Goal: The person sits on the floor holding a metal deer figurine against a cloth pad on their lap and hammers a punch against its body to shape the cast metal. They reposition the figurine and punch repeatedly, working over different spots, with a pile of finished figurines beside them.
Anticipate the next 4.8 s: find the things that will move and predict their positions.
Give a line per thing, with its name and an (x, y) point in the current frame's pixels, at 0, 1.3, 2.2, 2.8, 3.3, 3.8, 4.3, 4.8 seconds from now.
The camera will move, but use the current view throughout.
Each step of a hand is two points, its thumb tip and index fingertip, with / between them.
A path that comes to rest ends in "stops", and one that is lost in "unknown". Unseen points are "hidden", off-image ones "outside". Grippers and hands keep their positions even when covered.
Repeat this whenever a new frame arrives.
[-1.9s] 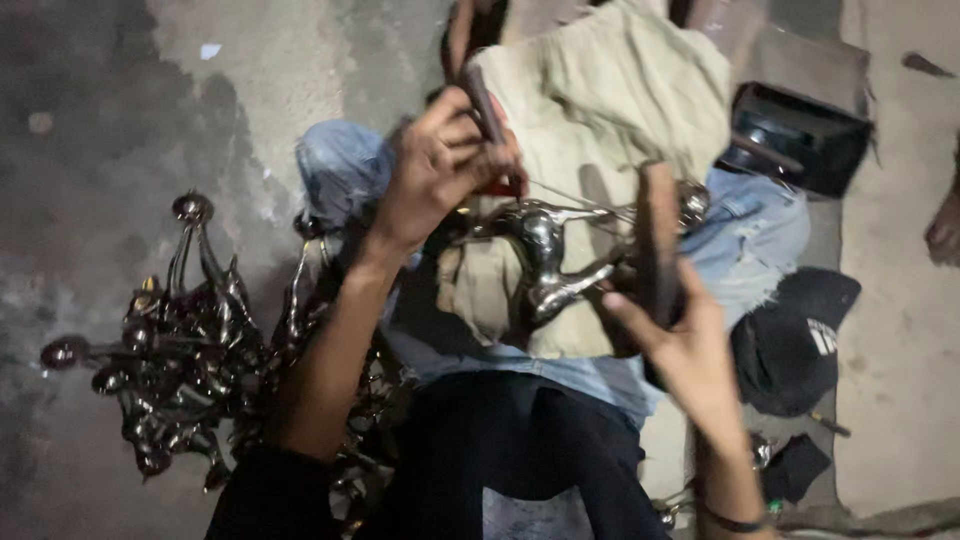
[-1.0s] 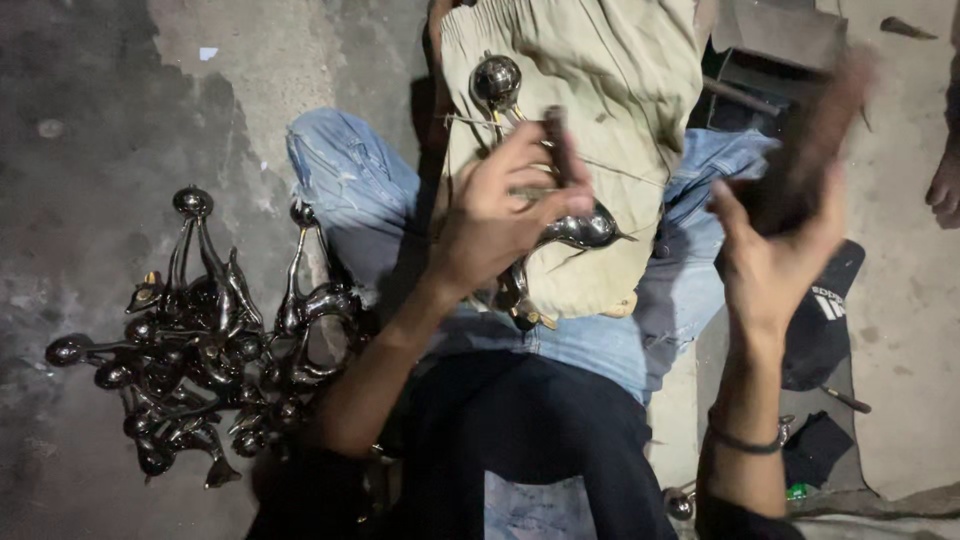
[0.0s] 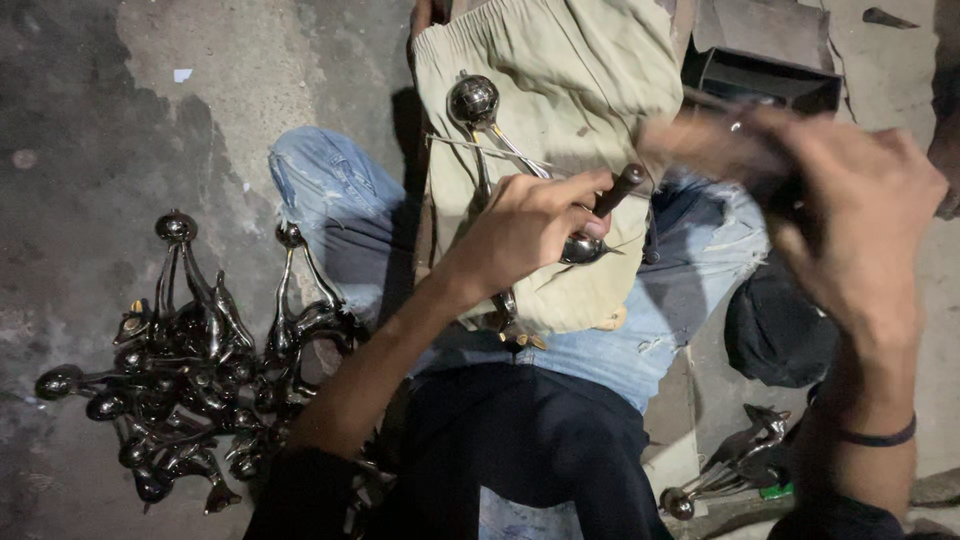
metal punch with red tip: (612, 198) (598, 192) (619, 202) (652, 245) (657, 280) (651, 296) (665, 210) (667, 242)
flat wooden mallet stick: (735, 158) (719, 116) (807, 92) (824, 261) (787, 315) (791, 353) (744, 297) (850, 287)
left hand: (594, 230)/(595, 220) (601, 222)/(595, 190) (609, 224)/(618, 197) (621, 258)/(658, 236) (622, 268)/(674, 273) (615, 276)/(673, 288) (630, 211)/(688, 192) (631, 241)/(678, 239)
right hand: (781, 196)/(794, 112) (724, 173)/(728, 76) (774, 194)/(767, 139) (773, 269)/(853, 212) (758, 318)/(836, 297) (717, 342)/(797, 325) (686, 284)/(691, 282) (747, 279)/(779, 260)

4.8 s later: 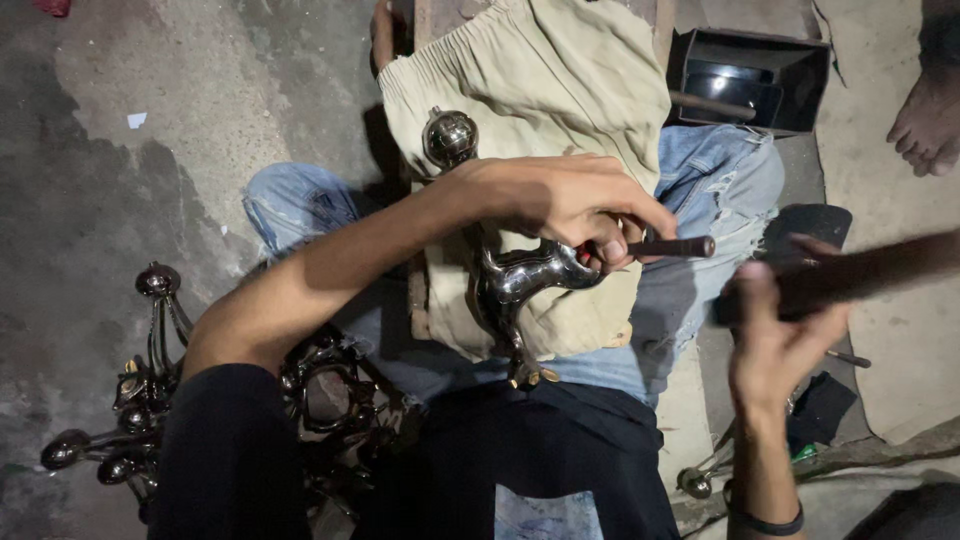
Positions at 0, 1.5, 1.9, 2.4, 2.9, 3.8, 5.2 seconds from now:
metal punch with red tip: (660, 247) (553, 190) (539, 197) (563, 196) (577, 194) (529, 168) (561, 172)
flat wooden mallet stick: (847, 278) (741, 154) (673, 90) (625, 102) (683, 38) (762, 192) (674, 79)
left hand: (624, 250)/(671, 243) (571, 213)/(559, 198) (557, 214)/(542, 202) (570, 220)/(566, 195) (585, 214)/(576, 183) (546, 198)/(528, 160) (563, 205)/(562, 161)
right hand: (744, 275)/(774, 254) (695, 200)/(729, 170) (715, 133)/(719, 40) (661, 117)/(618, 43) (738, 132)/(665, 69) (700, 230)/(741, 193) (678, 161)/(654, 77)

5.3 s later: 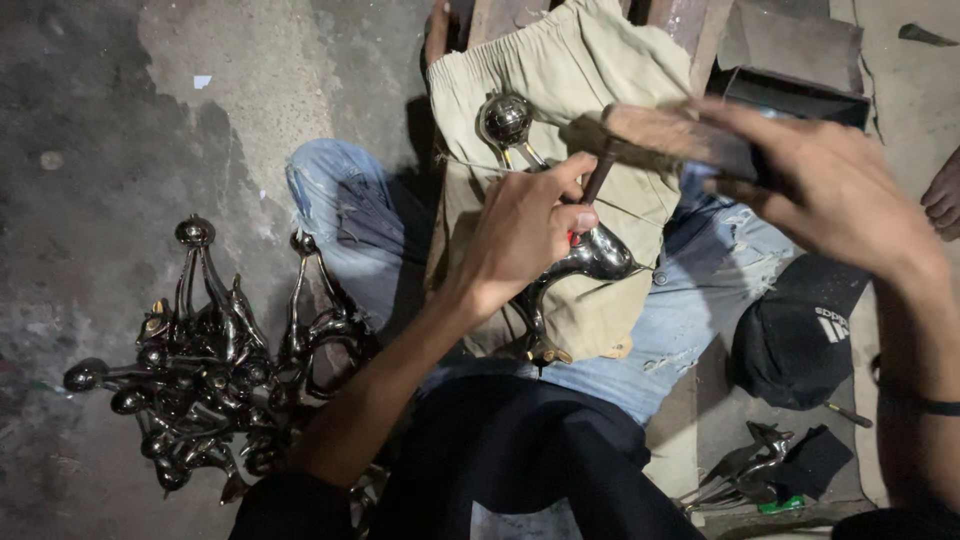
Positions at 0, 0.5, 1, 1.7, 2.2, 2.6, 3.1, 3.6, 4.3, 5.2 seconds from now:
metal punch with red tip: (594, 183) (614, 198) (651, 230) (633, 206) (618, 196) (589, 177) (555, 182) (547, 190) (531, 202) (583, 193)
flat wooden mallet stick: (693, 144) (706, 172) (755, 248) (761, 250) (712, 174) (678, 134) (650, 127) (619, 120) (810, 157) (740, 75)
left hand: (593, 212)/(603, 169) (602, 222)/(620, 174) (607, 245)/(658, 215) (605, 231)/(633, 185) (602, 217)/(624, 170) (584, 207)/(593, 161) (559, 209)/(560, 182) (560, 208)/(551, 204) (556, 213)/(547, 200) (571, 211)/(580, 195)
right hand: (732, 193)/(719, 107) (725, 213)/(739, 127) (720, 272)/(775, 220) (713, 272)/(756, 248) (722, 222)/(730, 140) (736, 173)/(697, 94) (732, 142)/(683, 65) (694, 135)/(629, 53) (741, 212)/(798, 145) (714, 144)/(748, 38)

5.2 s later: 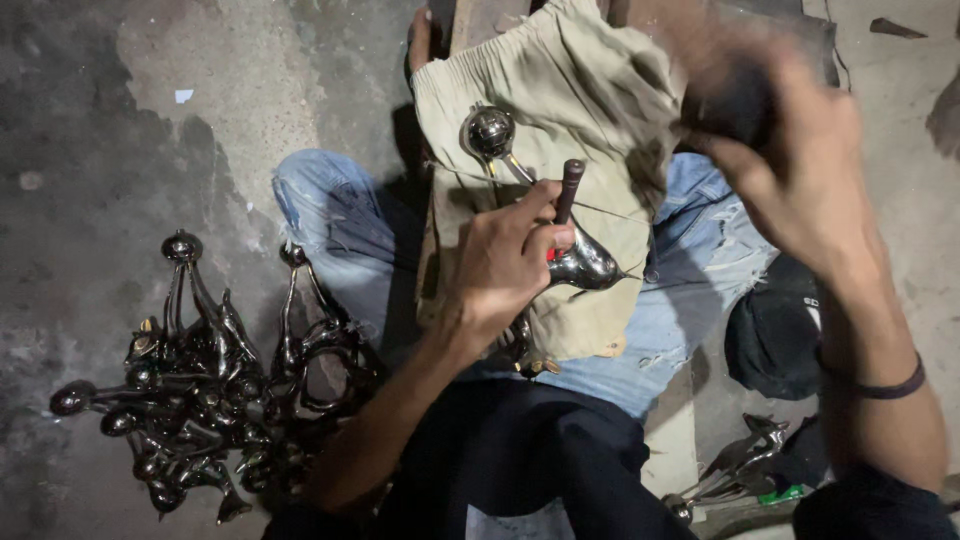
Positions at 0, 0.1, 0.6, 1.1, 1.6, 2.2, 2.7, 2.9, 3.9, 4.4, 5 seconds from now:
metal punch with red tip: (567, 198) (567, 207) (552, 213) (544, 202) (544, 206) (564, 194) (598, 203) (614, 209) (568, 200) (565, 209) (575, 221)
flat wooden mallet stick: (720, 75) (638, 155) (643, 173) (774, 37) (661, 53) (677, 75) (724, 121) (706, 170) (809, 224) (803, 120) (746, 112)
left hand: (556, 217)/(564, 201) (560, 219)/(564, 199) (566, 229)/(552, 209) (565, 221)/(544, 209) (564, 228)/(546, 203) (563, 215)/(564, 192) (583, 230)/(596, 194) (599, 238)/(616, 196) (577, 228)/(557, 212) (570, 227)/(561, 210) (568, 238)/(577, 211)
right hand: (697, 146)/(726, 37) (714, 184)/(686, 82) (737, 208)/(681, 122) (742, 104)/outside (706, 149)/(647, 56) (743, 151)/(674, 87) (720, 179)/(736, 98) (722, 217)/(741, 133) (729, 253)/(797, 214) (753, 178)/(805, 87) (719, 199)/(722, 118)

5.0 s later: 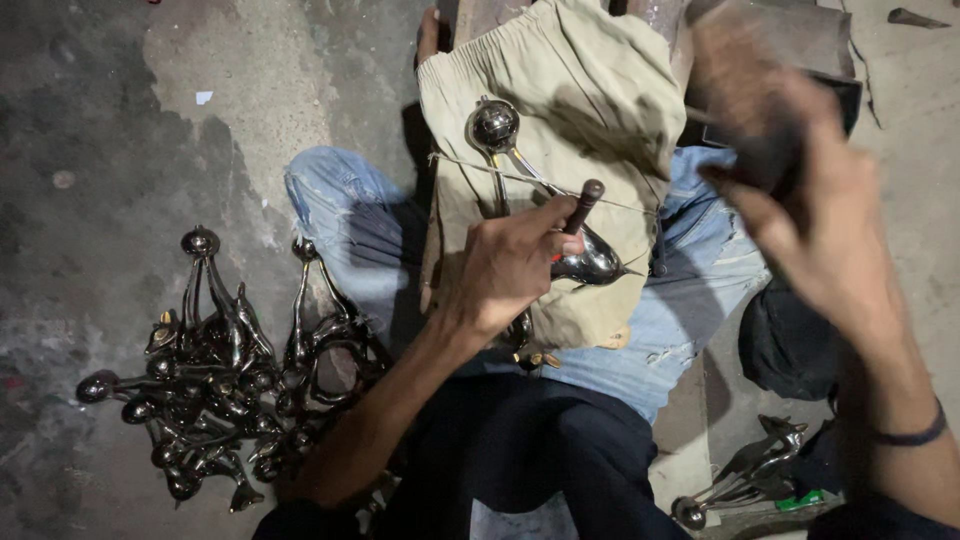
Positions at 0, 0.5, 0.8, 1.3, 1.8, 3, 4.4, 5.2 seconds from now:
metal punch with red tip: (579, 214) (619, 214) (624, 217) (623, 200) (603, 191) (562, 214) (611, 227) (619, 226)
flat wooden mallet stick: (750, 102) (708, 206) (857, 204) (790, 246) (773, 163) (643, 158) (811, 234) (710, 212)
left hand: (572, 231)/(581, 204) (596, 242)/(616, 209) (600, 241)/(625, 210) (602, 229)/(633, 189) (588, 219)/(610, 181) (554, 233)/(560, 233) (601, 249)/(605, 224) (600, 240)/(623, 206)
right hand: (724, 191)/(725, 107) (719, 237)/(748, 162) (752, 236)/(865, 188) (722, 277)/(775, 247) (731, 214)/(789, 162) (733, 167)/(737, 91) (734, 249)/(763, 235) (718, 253)/(747, 191)

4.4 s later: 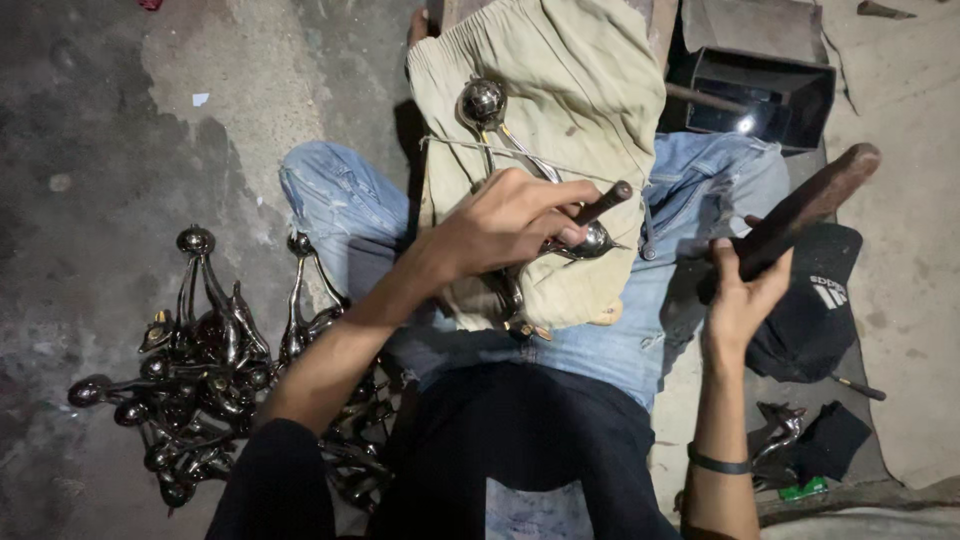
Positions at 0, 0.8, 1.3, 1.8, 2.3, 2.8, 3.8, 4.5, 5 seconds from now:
metal punch with red tip: (597, 208) (605, 209) (568, 213) (546, 231) (542, 209) (565, 209) (610, 208) (529, 198) (406, 236)
flat wooden mallet stick: (795, 218) (694, 195) (691, 187) (691, 213) (706, 160) (608, 196) (744, 188) (774, 192) hidden
left hand: (588, 231)/(590, 206) (587, 224)/(608, 189) (560, 229)/(562, 207) (543, 247)/(554, 240) (546, 223)/(544, 224) (544, 236)/(556, 226) (566, 215)/(603, 196) (548, 220)/(548, 209) (433, 245)/(431, 232)
right hand: (722, 236)/(749, 221) (704, 235)/(728, 171) (752, 214)/(732, 148) (769, 219)/(732, 166) (782, 217)/(772, 122) (699, 182)/(643, 134) (739, 250)/(765, 152) (738, 238)/(789, 198) (719, 281)/(741, 269)

